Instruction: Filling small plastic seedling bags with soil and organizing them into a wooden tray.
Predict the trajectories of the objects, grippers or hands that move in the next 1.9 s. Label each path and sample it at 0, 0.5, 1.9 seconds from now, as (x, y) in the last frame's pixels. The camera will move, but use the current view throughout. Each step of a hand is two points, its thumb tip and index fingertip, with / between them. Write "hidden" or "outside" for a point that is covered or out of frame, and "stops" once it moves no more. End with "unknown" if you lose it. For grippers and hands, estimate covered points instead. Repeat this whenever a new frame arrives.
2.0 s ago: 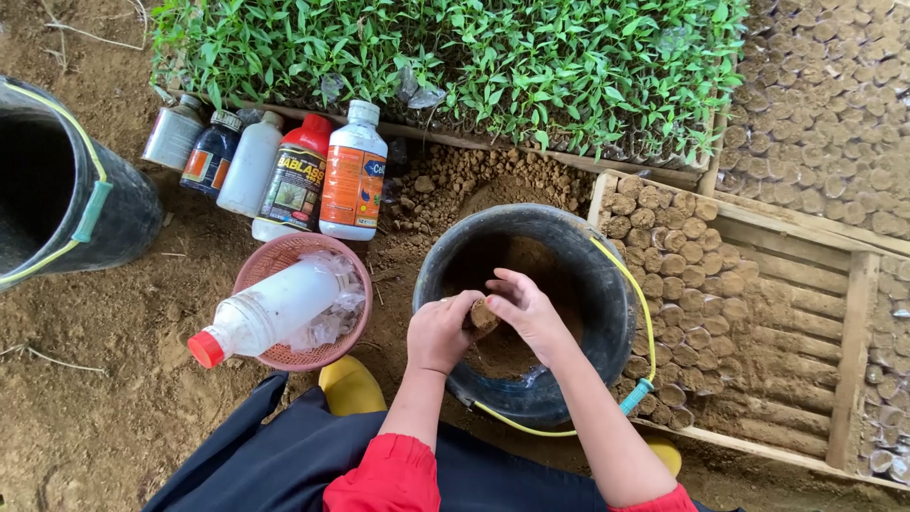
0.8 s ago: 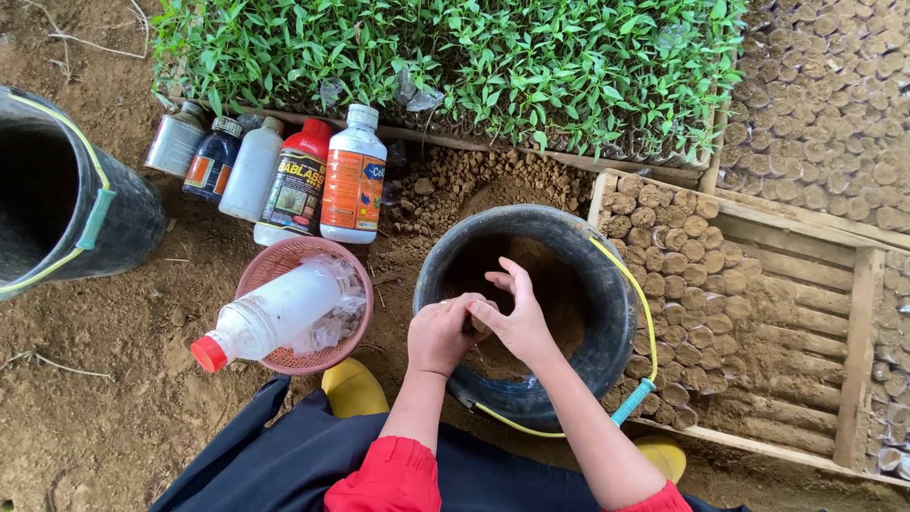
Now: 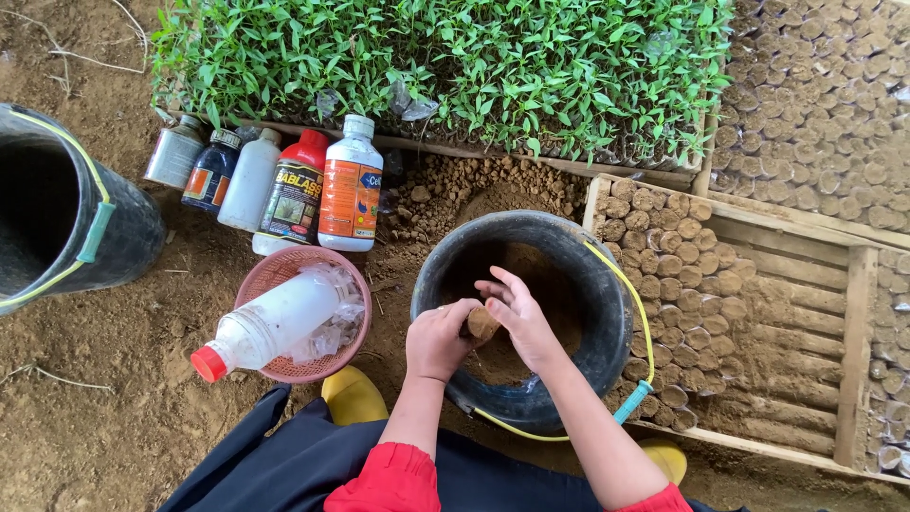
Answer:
small soil-filled plastic seedling bag: (481, 324) (477, 323) (719, 323)
left hand: (477, 331)/(474, 308) (474, 327)/(476, 307) (459, 315)/(478, 311)
right hand: (483, 300)/(493, 267) (474, 313)/(489, 270) (723, 342)/(705, 309)

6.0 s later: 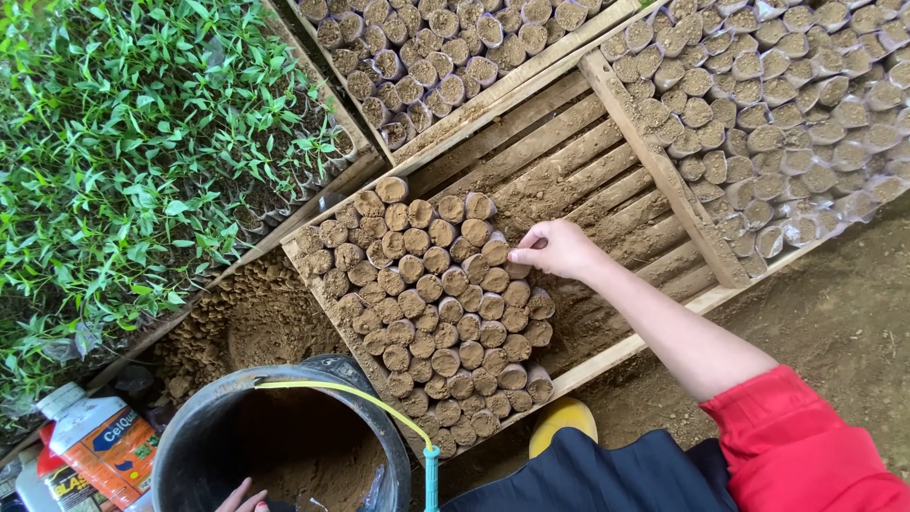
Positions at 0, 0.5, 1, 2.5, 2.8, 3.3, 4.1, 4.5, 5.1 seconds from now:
small clear plastic seedling bag: hidden hidden hidden (330, 424) (341, 427) (322, 445) (305, 459) (291, 451) (294, 448)
right hand: (514, 257)/(522, 246) (533, 241)/(527, 244) (444, 335)/(410, 333) (335, 428)/(346, 423) (332, 405)/(346, 415) (339, 397)/(350, 404) (315, 461)/(319, 433) (320, 438)/(330, 431) (322, 435)/(335, 436)

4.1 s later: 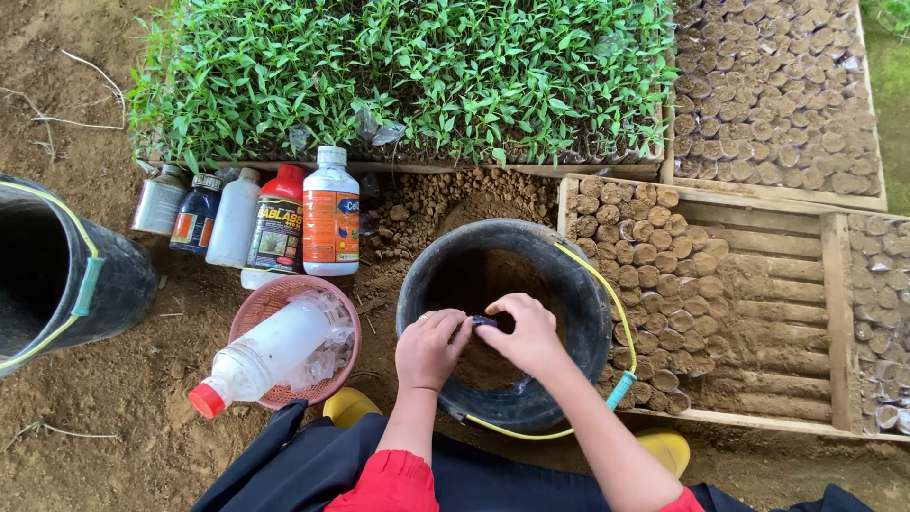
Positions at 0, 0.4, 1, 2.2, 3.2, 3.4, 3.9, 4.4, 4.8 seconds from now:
small clear plastic seedling bag: (483, 323) (474, 310) (472, 311) (469, 312) (471, 317) (474, 320) (471, 323) (466, 317) (466, 316)
right hand: (485, 330)/(489, 315) (487, 319)/(490, 321) (486, 319)/(488, 328) (474, 343)/(478, 322) (475, 334)/(477, 329) (480, 331)/(481, 330) (477, 331)/(479, 330) (469, 332)/(467, 315) (471, 328)/(468, 313)

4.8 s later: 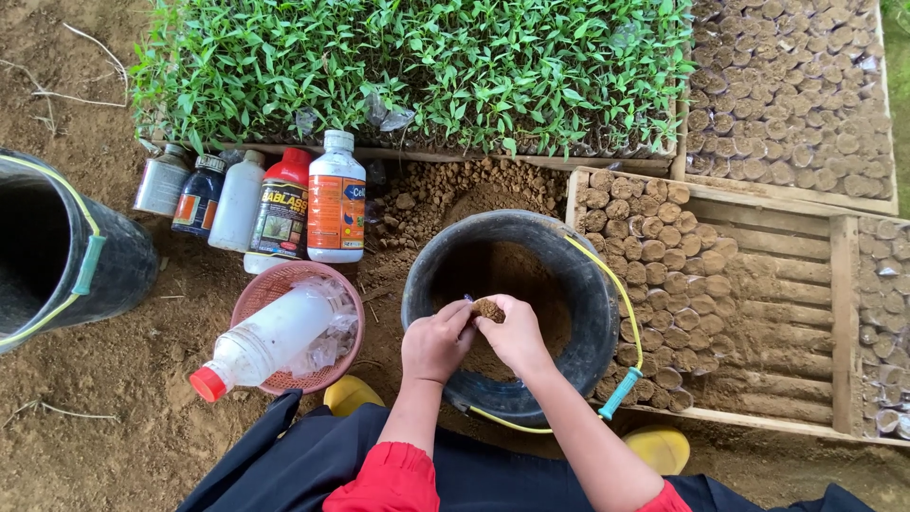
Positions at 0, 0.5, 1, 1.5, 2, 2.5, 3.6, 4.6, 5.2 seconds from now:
left hand: (466, 322)/(472, 308) (468, 325)/(468, 304) (463, 323)/(473, 305) (460, 321)/(469, 305) (457, 322)/(469, 304) (460, 326)/(467, 302) (458, 320)/(469, 301) (458, 321)/(467, 298) (466, 327)/(471, 279)
right hand: (476, 321)/(473, 306) (474, 331)/(470, 309) (479, 321)/(481, 322) (487, 338)/(492, 324) (488, 337)/(486, 323) (485, 322)/(471, 300) (479, 359)/(485, 344) (481, 318)/(485, 290) (489, 318)/(484, 294)

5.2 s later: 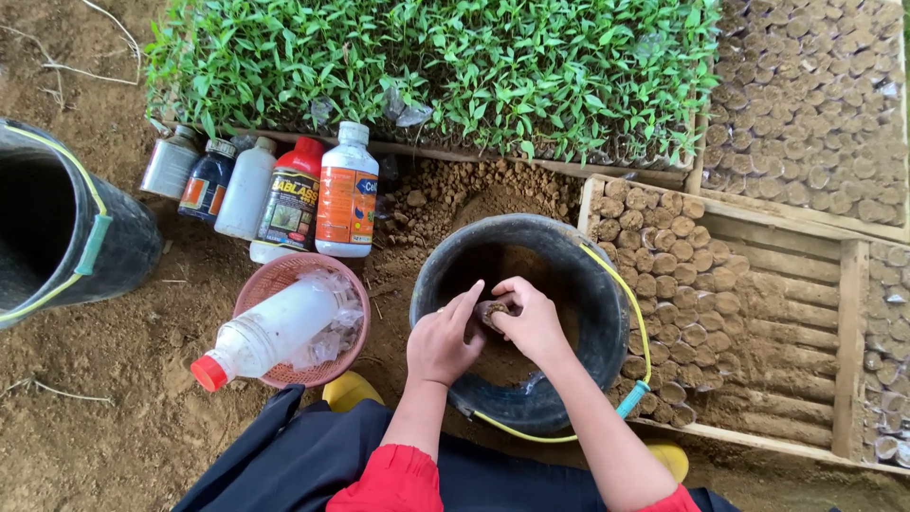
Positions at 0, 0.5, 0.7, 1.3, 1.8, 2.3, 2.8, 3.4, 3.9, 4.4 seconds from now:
left hand: (473, 327)/(482, 279) (489, 341)/(486, 311) (488, 336)/(481, 318) (484, 331)/(479, 310) stops
right hand: (496, 319)/(493, 295) (499, 323)/(499, 288) (527, 296)/(527, 288) (511, 340)/(506, 332) (534, 309)/(509, 295) (476, 367)/(481, 360) (530, 316)/(514, 294) (512, 301)/(514, 278) (500, 291)/(499, 282) (486, 312)/(496, 291)

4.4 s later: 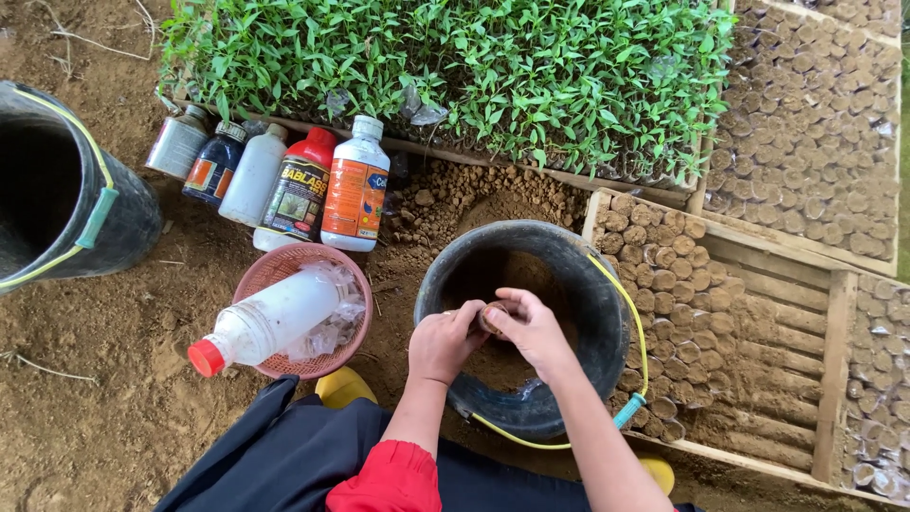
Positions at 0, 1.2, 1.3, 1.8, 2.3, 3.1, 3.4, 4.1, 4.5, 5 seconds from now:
right hand: (488, 313)/(497, 292) (493, 321)/(499, 298) (492, 320)/(500, 297) (521, 306)/(520, 290) (481, 354)/(486, 359) (520, 291)/(500, 308) (487, 307)/(496, 289) (487, 305)/(490, 288) (475, 311)/(485, 291) (472, 324)/(488, 288)

